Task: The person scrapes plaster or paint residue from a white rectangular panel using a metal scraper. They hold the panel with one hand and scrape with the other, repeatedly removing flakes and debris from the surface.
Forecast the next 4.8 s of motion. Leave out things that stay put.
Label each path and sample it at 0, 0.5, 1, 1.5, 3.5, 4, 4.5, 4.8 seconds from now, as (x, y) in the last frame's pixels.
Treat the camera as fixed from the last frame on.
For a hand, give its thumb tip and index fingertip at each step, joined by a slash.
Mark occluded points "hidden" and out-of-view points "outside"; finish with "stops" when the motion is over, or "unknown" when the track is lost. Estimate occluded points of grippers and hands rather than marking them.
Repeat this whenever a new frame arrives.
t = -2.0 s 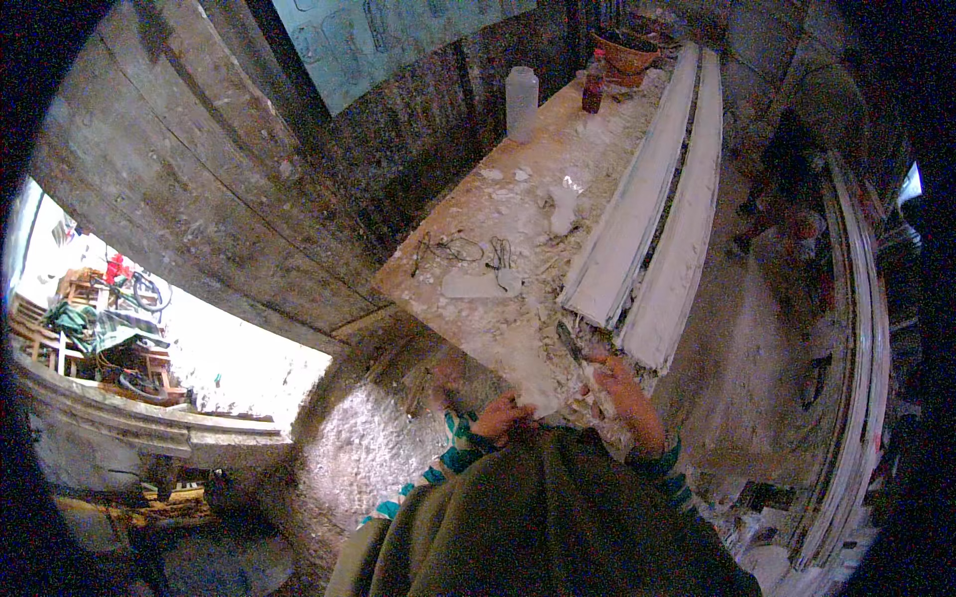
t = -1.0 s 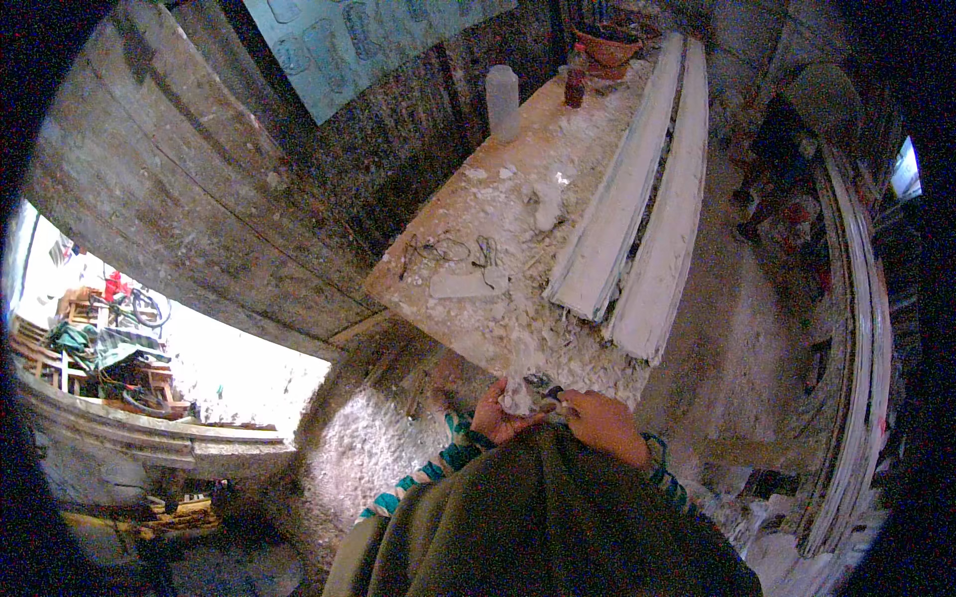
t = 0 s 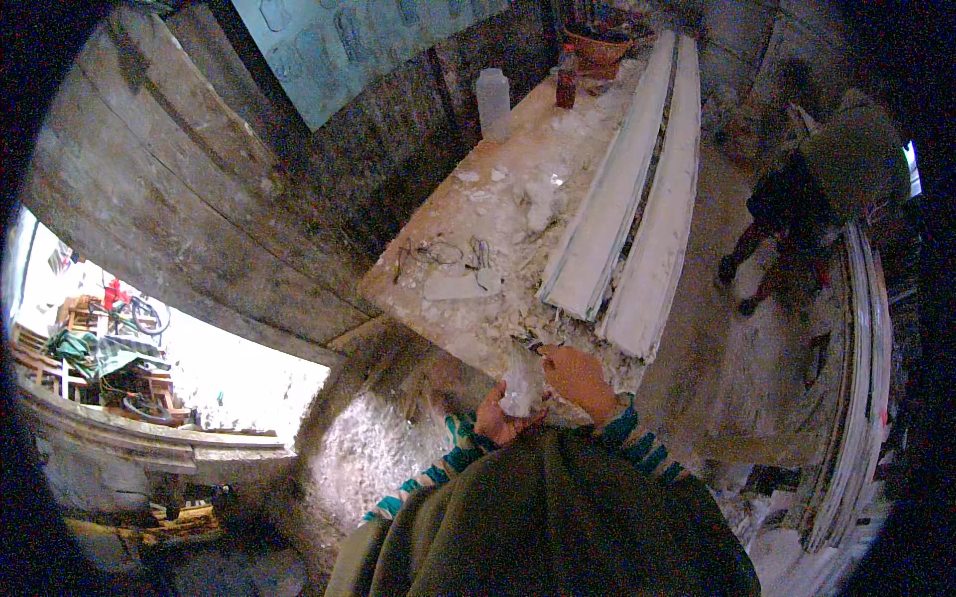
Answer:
metal scraper: (535, 346) (533, 342) (566, 369) (548, 347) (547, 335) (542, 348) (548, 362) (570, 344)
clear plastic panel: (521, 381) (518, 380) (507, 355) (489, 358) (519, 346) (515, 361) (518, 358) (520, 339)
left hand: (505, 380)/(534, 377) (506, 380)/(532, 378) (481, 366)/(507, 353) (533, 383)/(520, 347) (511, 368)/(524, 355) (500, 366)/(512, 353) (507, 366)/(531, 365) (516, 357)/(518, 343)
right hand: (546, 366)/(545, 354) (543, 361)/(543, 349) (587, 393)/(583, 373) (553, 381)/(554, 375) (556, 363)/(558, 350) (553, 375)/(556, 360) (562, 389)/(564, 371) (577, 372)/(578, 355)

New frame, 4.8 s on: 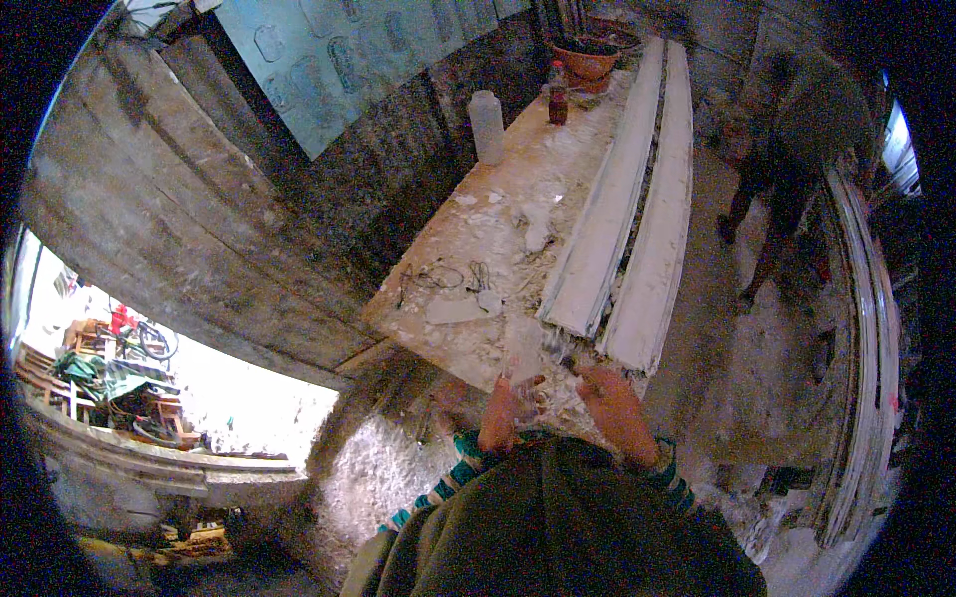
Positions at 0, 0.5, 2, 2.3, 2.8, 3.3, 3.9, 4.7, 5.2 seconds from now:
metal scraper: (569, 361) (576, 346) (547, 387) (546, 376) (546, 395) (541, 399) (540, 405) (577, 352) (534, 388)
clear plastic panel: (521, 358) (534, 372) (504, 359) (508, 367) (486, 341) (479, 337) (477, 339) (525, 352) (496, 387)
left hand: (518, 376)/(520, 363) (516, 384)/(526, 367) (527, 395)/(489, 360) (533, 400)/(490, 358) (499, 370)/(465, 347) (492, 365)/(458, 338) (489, 365)/(453, 340) (523, 386)/(504, 358) (465, 368)/(491, 361)
right hand: (578, 388)/(578, 372) (582, 375)/(582, 360) (561, 417)/(560, 394) (560, 406)/(559, 384) (562, 419)/(559, 402) (556, 426)/(554, 405) (559, 429)/(555, 411) (585, 383)/(583, 365) (551, 415)/(543, 397)

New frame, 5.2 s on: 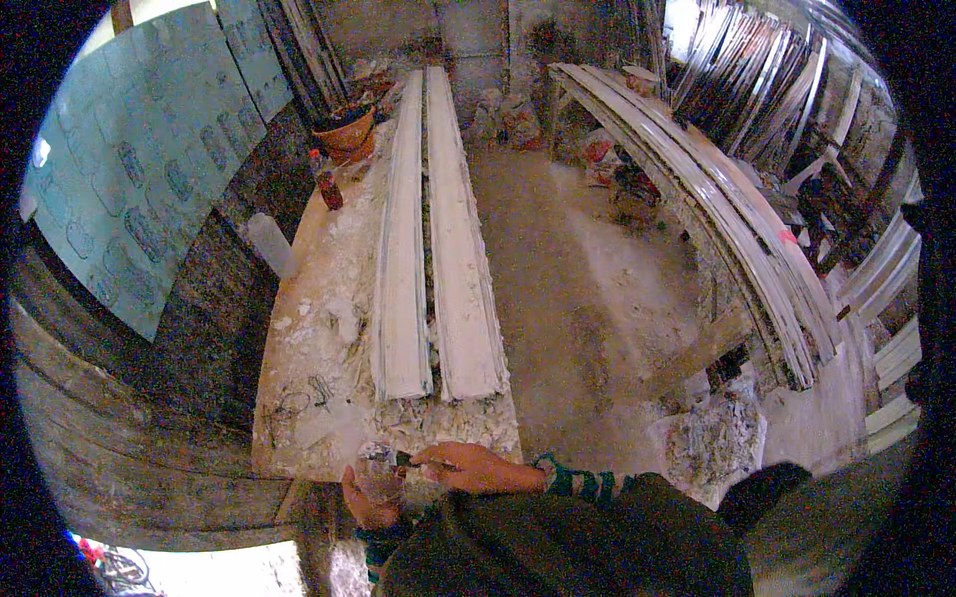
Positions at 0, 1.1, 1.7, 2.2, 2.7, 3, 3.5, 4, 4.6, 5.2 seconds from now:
metal scraper: (400, 458) (408, 476) (414, 464) (425, 429) (428, 431) (434, 429) (428, 427) (419, 434) (413, 457) (415, 462)
clear plastic panel: (378, 470) (314, 476) (328, 475) (372, 443) (373, 434) (373, 434) (373, 434) hidden hidden hidden
white plastic panel: (317, 422) (317, 422) (317, 422) (317, 422) (317, 422) (317, 418) (298, 441) (290, 420) (312, 428) (319, 433)
left hand: (346, 468)/(366, 450) (328, 474)/(315, 464) (349, 478)/(337, 467) (383, 429)/(367, 422) (337, 424)/(316, 406) (339, 429)/(318, 407) (314, 407)/(318, 406) (311, 416)/(333, 402) (336, 430)/(357, 412) (346, 437)/(367, 423)
right hand: (428, 473)/(415, 460) (439, 484)/(427, 473) (442, 465)/(433, 456) (446, 440)/(441, 432) (454, 446)/(448, 435) (459, 444)/(452, 433) (452, 442)/(446, 429) (443, 451)/(434, 435) (444, 474)/(429, 459) (448, 477)/(431, 464)

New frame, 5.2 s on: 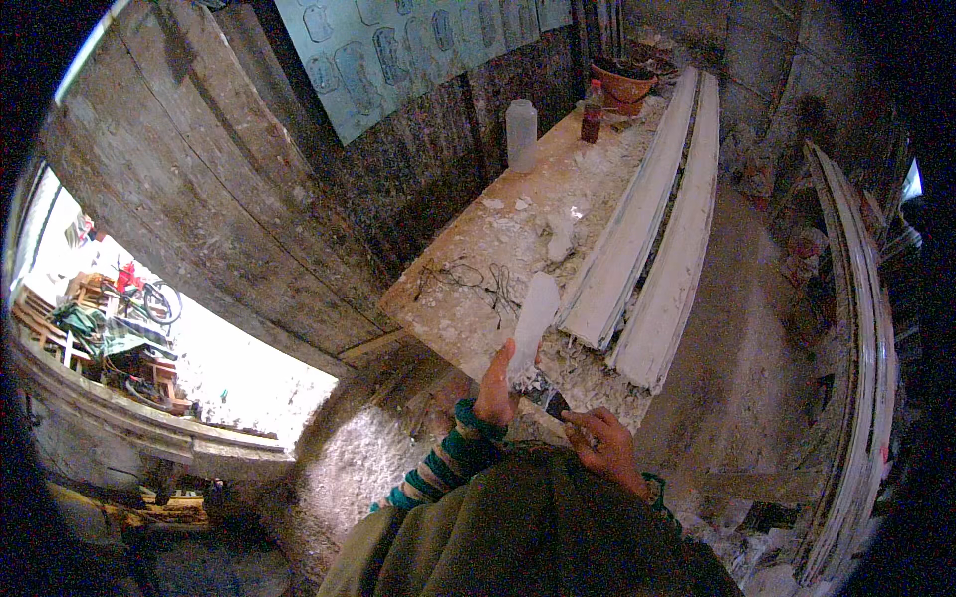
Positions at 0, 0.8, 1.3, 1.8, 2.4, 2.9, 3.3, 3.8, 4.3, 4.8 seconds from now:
metal scraper: (554, 403) (545, 405) (549, 419) (544, 419) (546, 423) (550, 406) (549, 395) (554, 403) (551, 390) (558, 409)
white plastic panel: (532, 325) (536, 339) (538, 356) (546, 365) (530, 357) (487, 341) (501, 339) (494, 337) (510, 335) (483, 336)
left hand: (507, 342)/(530, 342) (506, 350)/(530, 352) (515, 361)/(538, 367) (517, 371)/(541, 379) (504, 363)/(536, 367) (479, 360)/(503, 350) (504, 377)/(515, 352) (507, 380)/(508, 346) (502, 363)/(529, 353) (476, 354)/(487, 343)

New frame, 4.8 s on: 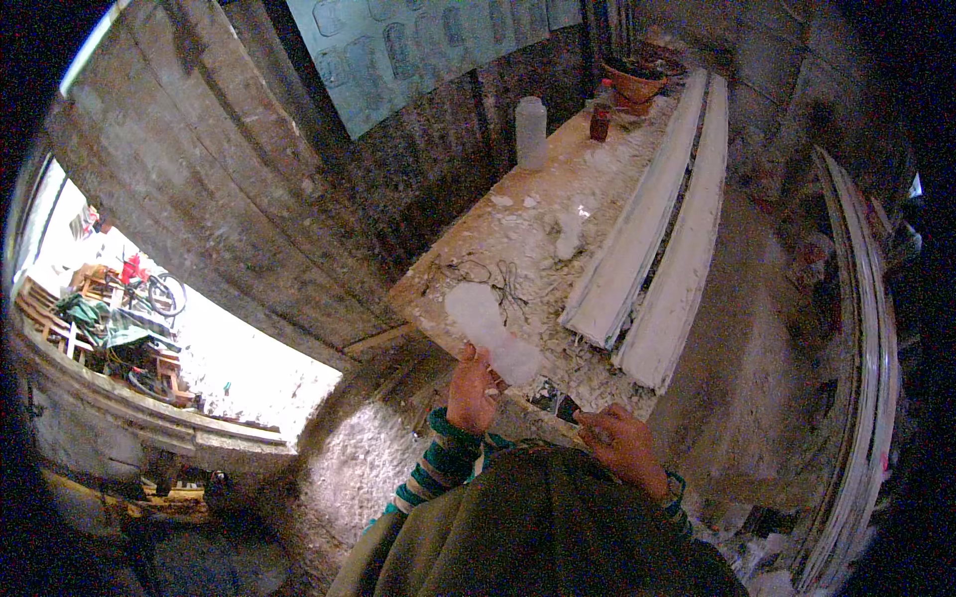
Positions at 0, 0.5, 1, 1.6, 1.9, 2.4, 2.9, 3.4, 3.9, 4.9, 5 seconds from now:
metal scraper: (565, 407) (575, 398) (565, 399) (592, 374) (613, 366) (617, 366) (646, 354) (630, 351) (627, 341) (599, 356) (595, 360)
white plastic panel: (490, 333) (496, 336) (494, 350) (530, 368) (544, 380) (549, 384) (575, 377) (562, 411) (567, 395) (543, 374) (540, 371)
left hand: (483, 350)/(494, 340) (502, 367)/(496, 338) (483, 352)/(491, 334) (515, 371)/(507, 353) (521, 371)/(519, 367) (530, 381)/(529, 374) (512, 382)/(514, 354) (518, 358)/(560, 390) (550, 377)/(579, 384) (539, 371)/(547, 355) (534, 368)/(544, 351)
right hand: (582, 434)/(579, 415) (591, 427)/(589, 408) (582, 428)/(581, 408) (582, 410)/(604, 387) (590, 405)/(608, 388) (598, 405)/(621, 387) (621, 391)/(643, 374) (612, 395)/(634, 372) (612, 379)/(633, 358) (604, 390)/(605, 370) (601, 395)/(600, 375)

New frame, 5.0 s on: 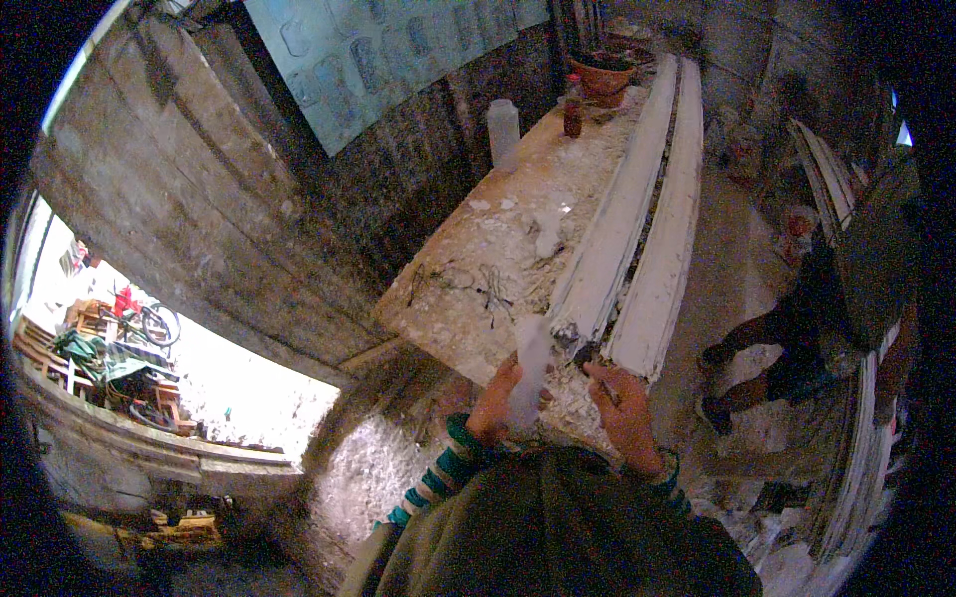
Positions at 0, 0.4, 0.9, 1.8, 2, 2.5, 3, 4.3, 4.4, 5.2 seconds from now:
metal scraper: (581, 354) (559, 376) (598, 354) (562, 390) (576, 372) (595, 374) (620, 380) (641, 424) (646, 423) (654, 415)
white plastic panel: (529, 370) (530, 380) (518, 365) (526, 353) (548, 388) (556, 400) (572, 401) (614, 343) (620, 347) (608, 374)
left hand: (522, 368)/(532, 350) (529, 374)/(538, 355) (514, 370)/(513, 344) (502, 350)/(541, 347) (528, 364)/(565, 377) (542, 381)/(567, 398) (563, 381)/(584, 400) (594, 328)/(619, 327) (595, 330)/(621, 327) (562, 332)/(626, 342)
right hand: (589, 388)/(588, 369) (572, 407)/(568, 387) (605, 384)/(603, 365) (579, 417)/(574, 399) (586, 402)/(583, 384) (599, 404)/(596, 391) (620, 411)/(619, 396) (635, 458)/(646, 435) (639, 453)/(657, 431) (635, 414)/(650, 402)

